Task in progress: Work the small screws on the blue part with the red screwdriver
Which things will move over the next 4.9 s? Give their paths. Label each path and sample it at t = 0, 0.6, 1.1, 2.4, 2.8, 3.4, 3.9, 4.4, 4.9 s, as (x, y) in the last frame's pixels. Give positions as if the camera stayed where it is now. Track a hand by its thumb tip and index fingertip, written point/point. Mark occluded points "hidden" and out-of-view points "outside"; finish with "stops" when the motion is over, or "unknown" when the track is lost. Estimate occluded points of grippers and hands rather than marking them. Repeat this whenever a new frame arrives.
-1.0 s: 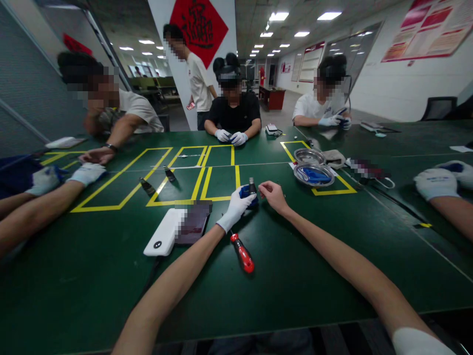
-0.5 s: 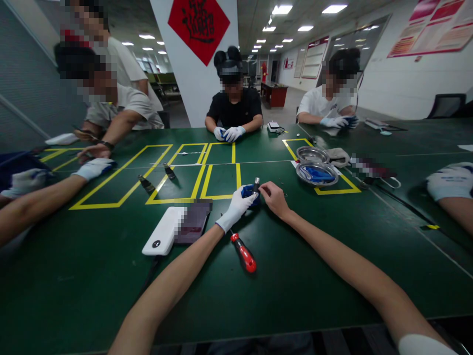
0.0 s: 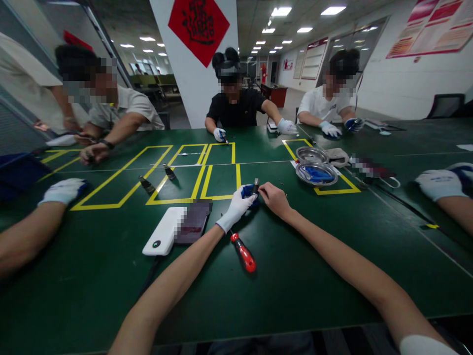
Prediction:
right hand: (261, 191)/(259, 192) (262, 192)/(258, 192) (261, 193)/(258, 193) (274, 189)/(273, 188) (274, 188)/(274, 189) (273, 188)/(273, 189) (261, 189)/(258, 186) (260, 190)/(257, 188) (262, 187)/(262, 183)

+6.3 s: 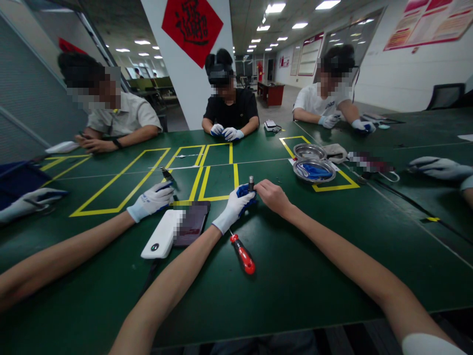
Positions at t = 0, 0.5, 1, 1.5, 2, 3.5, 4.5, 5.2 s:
red-handled screwdriver: (242, 253) (242, 253) (242, 253) (242, 253) (254, 253) (304, 188) (295, 196) (296, 193)
small dark part with metal tip: (251, 186) (252, 186) (252, 186) (246, 187) (240, 188) (238, 199) (242, 199) (238, 196)
left hand: (255, 193)/(252, 187) (256, 193)/(253, 187) (255, 193)/(253, 187) (253, 190)/(249, 186) (249, 190)/(245, 185) (247, 202)/(244, 193) stops
right hand: (258, 191)/(253, 192) (257, 188)/(255, 189) (258, 190)/(256, 190) (252, 251)/(239, 255) (254, 253)/(250, 250) (298, 191)/(312, 181) (289, 202)/(302, 189) (292, 199)/(304, 187)

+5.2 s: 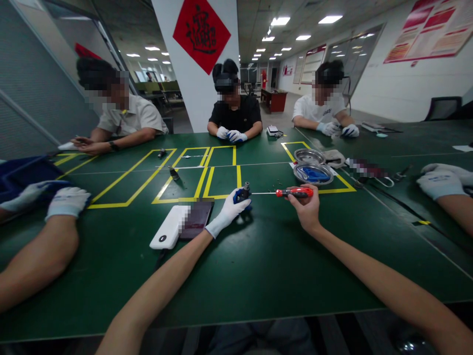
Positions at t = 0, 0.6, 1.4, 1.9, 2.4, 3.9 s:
red-handled screwdriver: (295, 192) (294, 194) (297, 194) (294, 193) (291, 192) (310, 183)
small dark part with metal tip: (243, 192) (244, 193) (237, 191) (155, 175) hidden (146, 188)
left hand: (249, 199)/(246, 190) (249, 198)/(246, 191) (243, 192)/(240, 189) (168, 177)/(158, 177) unknown
right hand: (291, 197)/(302, 186) (290, 199)/(301, 188) (293, 194)/(302, 189) (289, 195)/(298, 190) (288, 195)/(297, 190) (308, 184)/(315, 181)

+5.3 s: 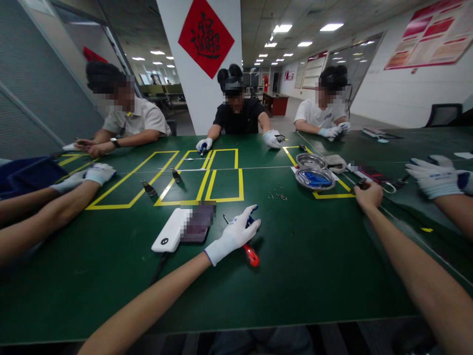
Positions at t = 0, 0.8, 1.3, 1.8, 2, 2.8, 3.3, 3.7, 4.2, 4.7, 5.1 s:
small dark part with metal tip: hidden (253, 215) (253, 215) (253, 215) (253, 215) (252, 211) (255, 197) (259, 197) (259, 197) (257, 198) (255, 194)
left hand: (258, 222)/(257, 206) (239, 186)/(245, 185) unknown

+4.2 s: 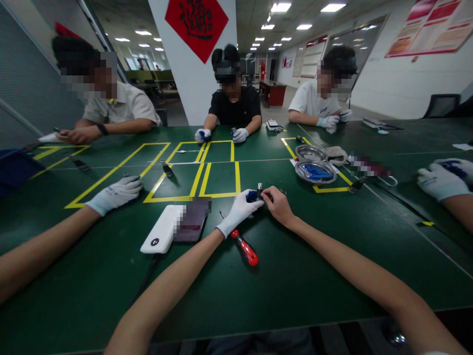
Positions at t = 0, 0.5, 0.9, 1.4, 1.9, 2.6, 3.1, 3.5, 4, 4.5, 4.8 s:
small dark part with metal tip: (258, 193) (256, 193) (253, 190) (250, 187) (251, 186) (254, 188) (250, 187) stops
left hand: (263, 201)/(260, 197) (263, 202)/(260, 195) (257, 196)/(255, 187) (257, 194)/(252, 186) (255, 192)/(251, 185) (257, 193)/(253, 188) (256, 194)/(252, 187) stops
right hand: (263, 195)/(262, 197) (264, 199)/(260, 198) (266, 200)/(260, 196) (273, 182)/(272, 181) (265, 182)/(265, 183) (259, 190)/(258, 192) (256, 196)/(255, 194) (265, 188)/(261, 188) (280, 182)/(278, 180) (264, 182)/(264, 183) (262, 184)/(263, 184)

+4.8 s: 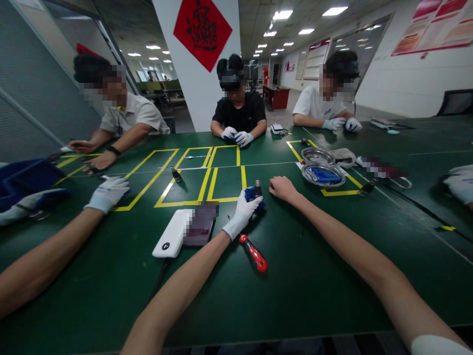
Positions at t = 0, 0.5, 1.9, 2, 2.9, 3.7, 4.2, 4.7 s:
red-handled screwdriver: (253, 253) (253, 253) (253, 253) (253, 253) (253, 253) (253, 253) (297, 185) (304, 179)
right hand: (269, 188)/(270, 189) (265, 189)/(264, 190) (267, 196)/(262, 194) (271, 192)/(267, 191) (264, 197)/(263, 191) (256, 256)/(246, 259) (294, 183)/(301, 176) (302, 176)/(309, 169)

